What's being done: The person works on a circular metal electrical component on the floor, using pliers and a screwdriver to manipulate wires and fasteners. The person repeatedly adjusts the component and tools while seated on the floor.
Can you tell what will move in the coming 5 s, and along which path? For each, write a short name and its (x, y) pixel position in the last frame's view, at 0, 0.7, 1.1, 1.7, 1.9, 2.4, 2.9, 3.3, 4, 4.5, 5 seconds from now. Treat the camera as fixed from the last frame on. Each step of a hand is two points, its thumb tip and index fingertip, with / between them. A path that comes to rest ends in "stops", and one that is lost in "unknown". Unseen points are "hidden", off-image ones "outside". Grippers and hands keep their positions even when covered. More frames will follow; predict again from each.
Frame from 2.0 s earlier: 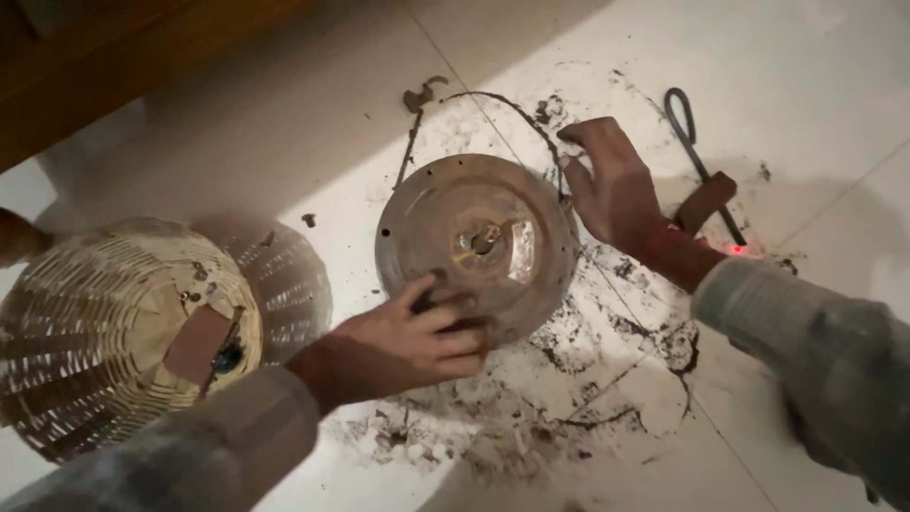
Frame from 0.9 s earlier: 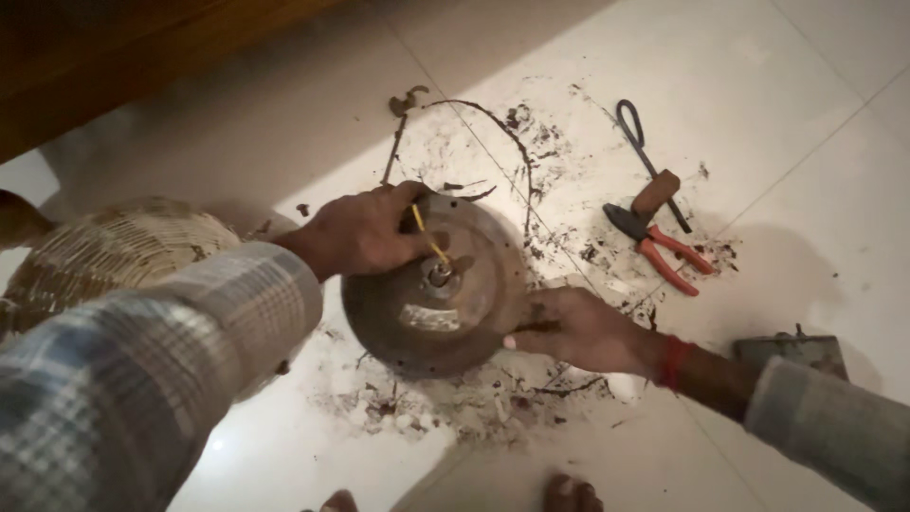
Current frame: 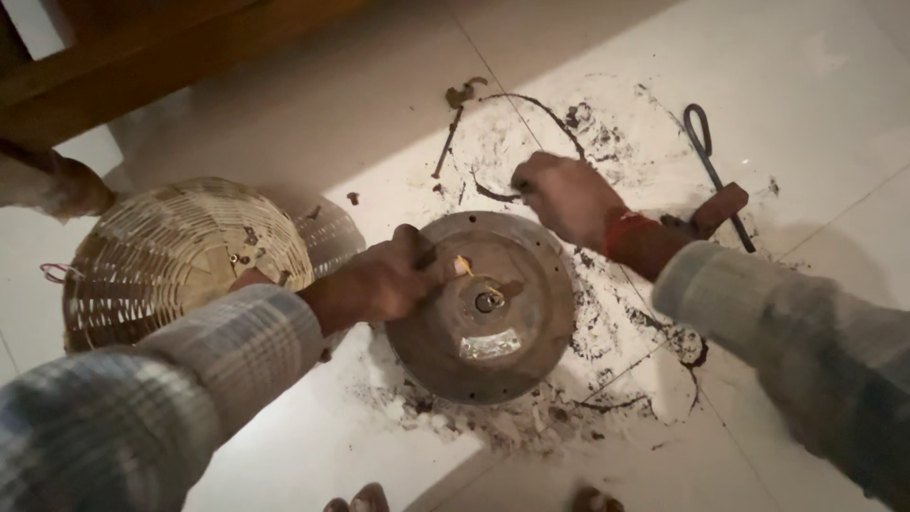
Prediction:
left hand: (457, 268)/(416, 244) (453, 275)/(424, 253) (441, 289)/(425, 237) (479, 246)/(452, 200) (477, 246)/(457, 204) stops
right hand: (522, 191)/(511, 182) (532, 216)/(524, 201) (537, 221)/(532, 205) (519, 211)/(516, 198) (514, 211)/(515, 205) (519, 221)/(511, 213) (514, 214)/(511, 204) (515, 212)/(515, 203) (512, 214)/(507, 206) (507, 215)/(516, 205) (509, 213)/(503, 198)

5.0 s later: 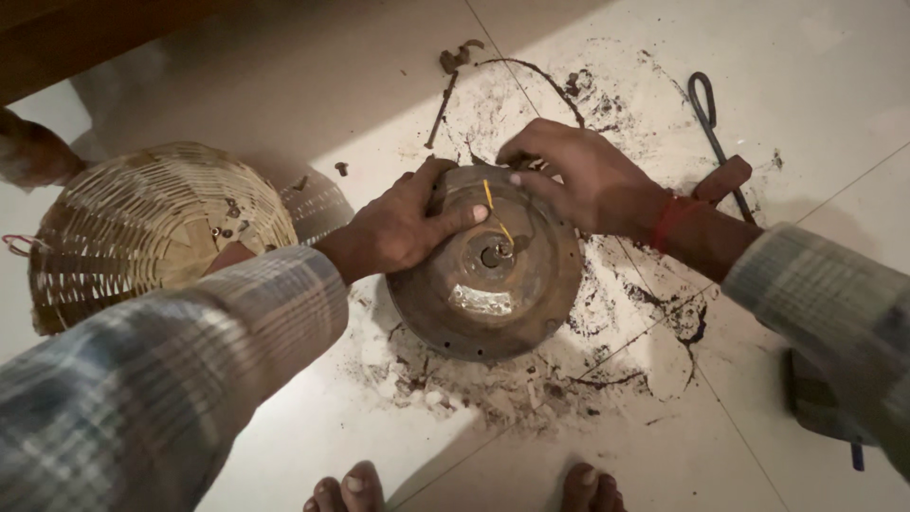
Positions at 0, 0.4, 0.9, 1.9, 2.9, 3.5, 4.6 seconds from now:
left hand: (484, 210)/(464, 176) (476, 172)/(467, 179) (486, 172)/(473, 185) stops

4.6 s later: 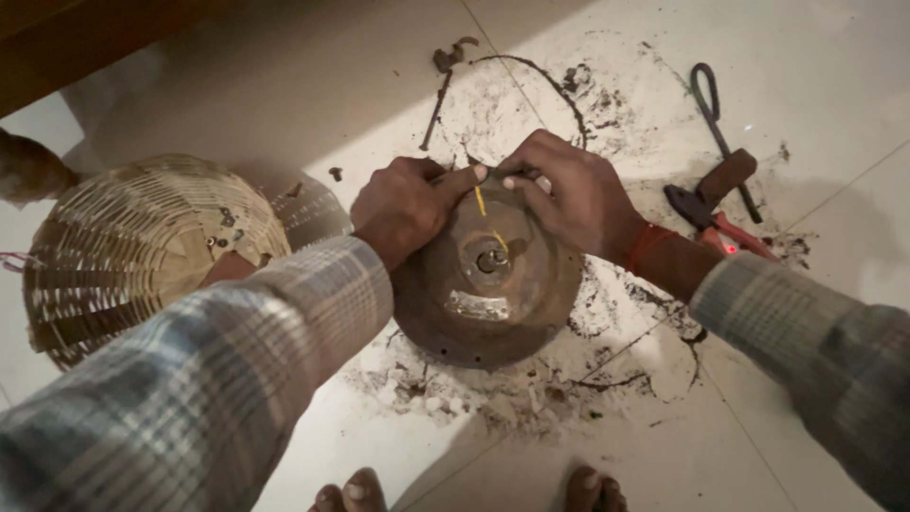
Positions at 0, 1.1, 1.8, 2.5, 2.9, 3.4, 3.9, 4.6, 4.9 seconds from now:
dark loop-handled screwdriver: hidden (679, 152) (630, 96) (654, 120) (638, 122) (641, 99) (634, 140) (615, 101) (632, 118)
left hand: (483, 171)/(447, 190) (522, 173)/(491, 146) (493, 204)/(471, 160) (517, 211)/(535, 173) (543, 193)/(558, 189) (543, 188)/(559, 191) (544, 184)/(566, 178) (546, 189)/(556, 175) (546, 195)/(564, 184)
right hand: (512, 186)/(508, 172) (676, 150)/(672, 123) (617, 113)/(636, 29) (649, 127)/(669, 80) (619, 133)/(656, 76) (637, 121)/(665, 12) (599, 119)/(677, 51) (634, 124)/(604, 43) (638, 136)/(651, 66)

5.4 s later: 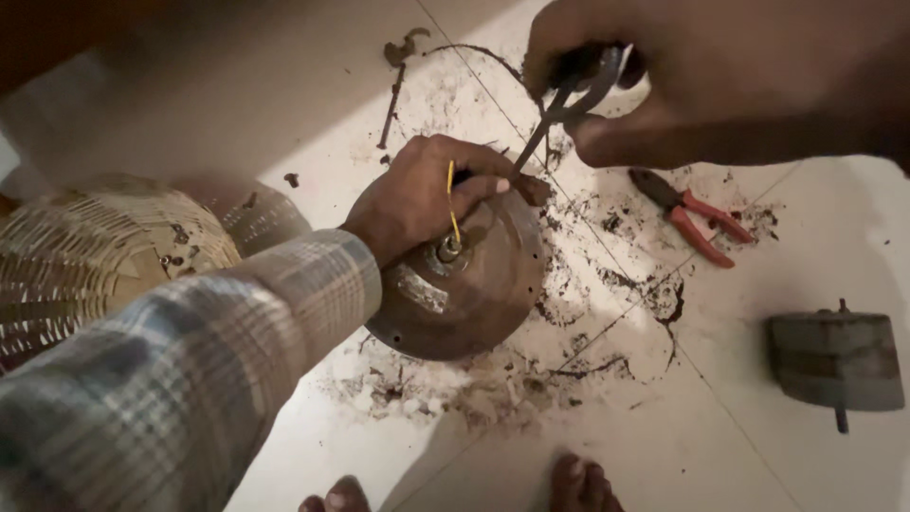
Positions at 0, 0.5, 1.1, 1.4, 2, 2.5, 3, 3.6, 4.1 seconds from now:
dark loop-handled screwdriver: (557, 111) (537, 154) (569, 156) hidden hidden hidden hidden (562, 202) hidden
left hand: (498, 186)/(508, 172) (499, 189)/(528, 194) (517, 204)/(534, 193) (501, 200)/(511, 184) (500, 189)/(524, 179) (491, 197)/(485, 189) (489, 186)/(491, 165) (491, 195)/(505, 190) (494, 184)/(493, 181)
right hand: (574, 146)/(569, 92) (607, 125)/(633, 129) (606, 127)/(637, 126) (605, 112)/(639, 109) (598, 105)/(662, 109) (584, 172)/(630, 174) (562, 416)/(569, 415) (572, 461)/(579, 438) (567, 465)/(579, 443)

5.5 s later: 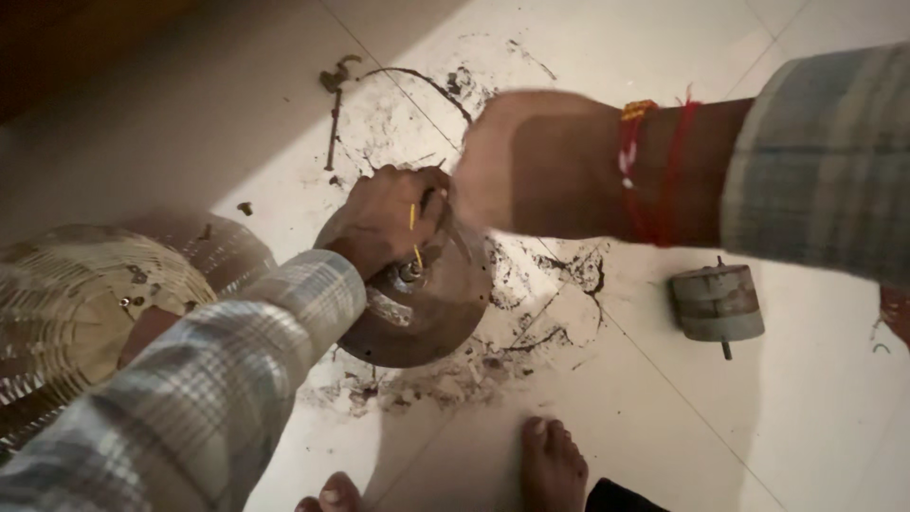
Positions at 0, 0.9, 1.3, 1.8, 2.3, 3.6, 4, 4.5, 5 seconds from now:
dark loop-handled screwdriver: hidden hidden (499, 199) hidden hidden (520, 194) (497, 199) (508, 211) (509, 186)
left hand: (441, 195)/(448, 188) (445, 210)/(443, 197) (447, 197)/(450, 191) (447, 196)/(449, 192) (446, 198)/(457, 197) (450, 210)/(457, 212) (448, 210)/(450, 216) (450, 206)/(473, 198) (448, 219)/(465, 207)

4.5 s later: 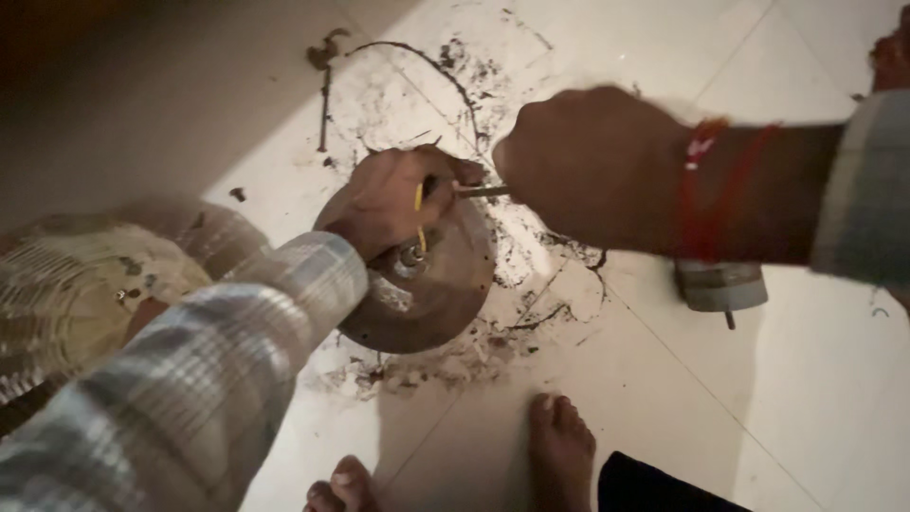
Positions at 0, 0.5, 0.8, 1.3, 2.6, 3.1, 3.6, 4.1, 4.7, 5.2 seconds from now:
round metal fan motor housing with yellow wire: (405, 265) (408, 260) (413, 259) (414, 270) (412, 264) (395, 248) (400, 250) (403, 215) (405, 224) (404, 226)
dark loop-handled screwdriver: (505, 191) (505, 165) (492, 167) hidden (482, 163) (496, 158) (479, 177) (469, 137) (523, 128) (508, 107)
left hand: (449, 185)/(472, 176) (447, 198)/(463, 186) (454, 180)/(453, 182) (449, 192)/(453, 186) (406, 179)/(413, 168) (321, 209)/(292, 219) (360, 308)/(321, 264) (369, 285)/(301, 212) (391, 259)/(385, 148) (426, 218)/(438, 179)
right hand: (542, 425)/(545, 400) (542, 424)/(545, 394) (542, 422)/(547, 396) (544, 422)/(549, 397) (525, 151)/(540, 151) (518, 192)/(525, 200) (472, 223)/(491, 228) (477, 169)/(489, 160) (553, 147)/(548, 117) (543, 42)/(513, 44)

